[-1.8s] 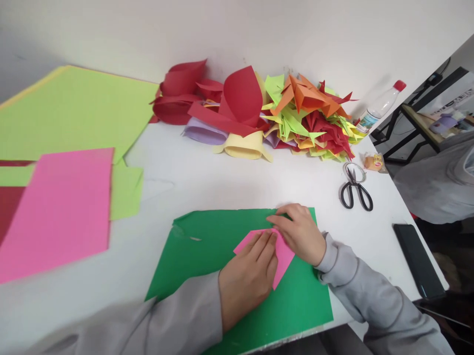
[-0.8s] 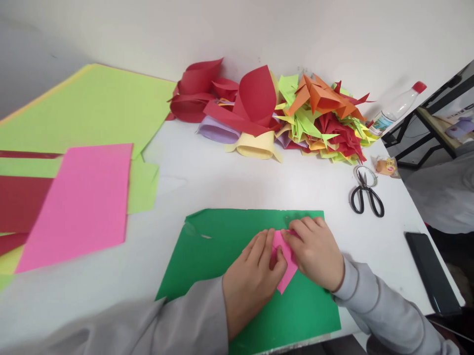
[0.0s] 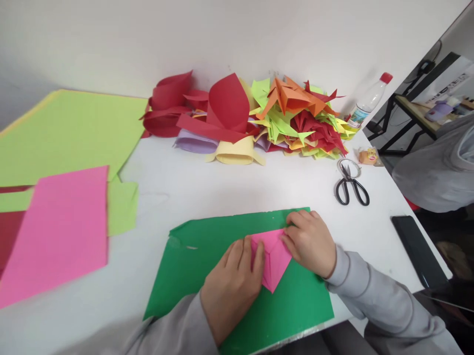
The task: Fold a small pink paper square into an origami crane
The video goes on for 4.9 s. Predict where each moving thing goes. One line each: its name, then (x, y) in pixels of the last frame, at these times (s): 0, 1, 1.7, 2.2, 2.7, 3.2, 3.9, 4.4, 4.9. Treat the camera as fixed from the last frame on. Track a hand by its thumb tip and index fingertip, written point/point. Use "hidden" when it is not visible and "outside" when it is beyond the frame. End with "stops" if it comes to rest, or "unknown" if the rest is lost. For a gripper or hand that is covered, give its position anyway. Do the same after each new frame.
small folded pink origami paper: (271, 256) (266, 277) (270, 289) (271, 292) (272, 303) (271, 292) (272, 283) (273, 277) (268, 267)
left hand: (252, 261)/(261, 245) (270, 251)/(253, 264) (264, 260)/(231, 273) (263, 265)/(224, 270) (274, 272)/(248, 284) (267, 254)/(251, 271) (261, 254)/(227, 265) (264, 251)/(237, 265) (268, 262)/(247, 271)
right hand: (280, 234)/(289, 239) (265, 249)/(272, 255) (273, 266)/(299, 256) (275, 271)/(304, 253) (269, 281)/(279, 283) (271, 260)/(285, 263) (277, 259)/(303, 246) (279, 254)/(303, 244) (271, 257)/(284, 253)

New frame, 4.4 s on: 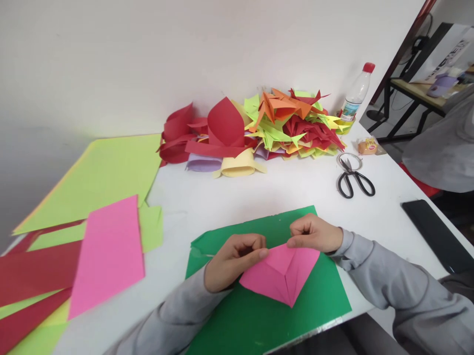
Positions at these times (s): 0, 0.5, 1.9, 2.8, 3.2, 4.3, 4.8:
small folded pink origami paper: (282, 272) (279, 265) (267, 232) (274, 237) (277, 230) (276, 223) (276, 222)
left hand: (270, 249)/(249, 265) (277, 260)/(260, 270) (265, 235)/(264, 237) (263, 230)/(258, 229) (260, 231)/(256, 218) (255, 237)/(269, 231) (271, 253)/(278, 246)
right hand: (283, 250)/(309, 239) (280, 255)/(293, 251) (302, 223)/(283, 208) (287, 241)/(282, 205) (290, 225)/(286, 223) (293, 228)/(288, 232) (294, 236)/(284, 232)

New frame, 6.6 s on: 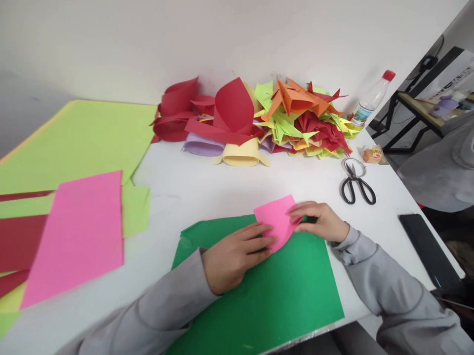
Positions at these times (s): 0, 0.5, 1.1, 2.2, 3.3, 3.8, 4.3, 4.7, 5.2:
left hand: (254, 257)/(272, 254) (262, 264)/(281, 258) (268, 265)/(281, 260) (265, 265)/(282, 261) (263, 263)/(281, 261) (262, 263)/(281, 262) (265, 263)/(279, 265) (263, 264)/(281, 266) (263, 266)/(285, 264)
right hand: (292, 232)/(286, 220) (281, 215)/(281, 207) (281, 217)/(284, 204) (284, 209)/(287, 209) (284, 209)/(284, 209) stops

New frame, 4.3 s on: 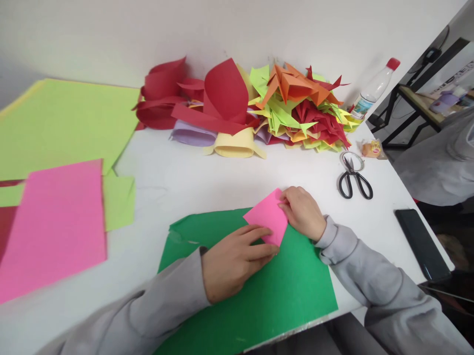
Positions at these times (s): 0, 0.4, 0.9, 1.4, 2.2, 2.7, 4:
left hand: (259, 257)/(274, 259) (257, 259)/(276, 260) (257, 260)/(280, 259) (256, 257)/(279, 253) (256, 259)/(282, 252) (250, 264)/(278, 260) (259, 251)/(285, 245)

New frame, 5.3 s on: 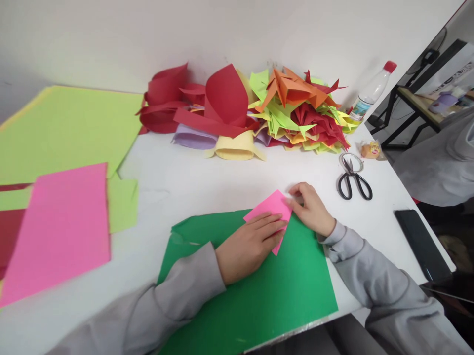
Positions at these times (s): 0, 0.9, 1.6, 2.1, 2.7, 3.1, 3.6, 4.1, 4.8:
small folded pink origami paper: (273, 212) (274, 211) (273, 210) (271, 215) (271, 218) (271, 215) (267, 212) (266, 216) (264, 217)
left hand: (275, 240)/(284, 236) (273, 240)/(286, 232) (278, 243)/(283, 238) (282, 254)/(285, 246) (282, 276)/(277, 274) (284, 256)/(285, 253) (268, 238)/(278, 230) (266, 235)/(275, 235) (258, 232)/(269, 235)
right hand: (286, 200)/(287, 197) (289, 210)/(293, 194) (288, 212)/(289, 197) (291, 205)/(289, 197) (292, 203)/(288, 198) (295, 196)/(289, 199) (286, 219)/(279, 212) (279, 230)/(275, 232) (291, 224)/(293, 230)

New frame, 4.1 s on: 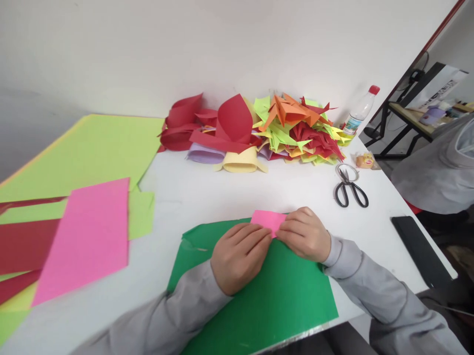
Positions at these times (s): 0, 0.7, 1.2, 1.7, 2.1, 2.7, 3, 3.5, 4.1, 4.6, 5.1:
small folded pink origami paper: (267, 223) (266, 223) (265, 224) (273, 222) (275, 216) (273, 232) (279, 243) (277, 244) (273, 247) stops
left hand: (268, 240)/(276, 240) (260, 237)/(270, 240) (261, 239)/(271, 242) (253, 232)/(263, 233) (246, 224)/(254, 228) (253, 242)/(264, 241) (253, 251)/(267, 250) (269, 242)/(270, 230) (267, 241)/(269, 225) stops
right hand: (279, 235)/(276, 238) (290, 230)/(293, 237) (280, 236)/(276, 240) (288, 230)/(290, 238) (291, 229)/(300, 236) (283, 227)/(291, 237) (286, 216)/(297, 229) (288, 227)/(292, 233) (283, 246)/(277, 241) stops

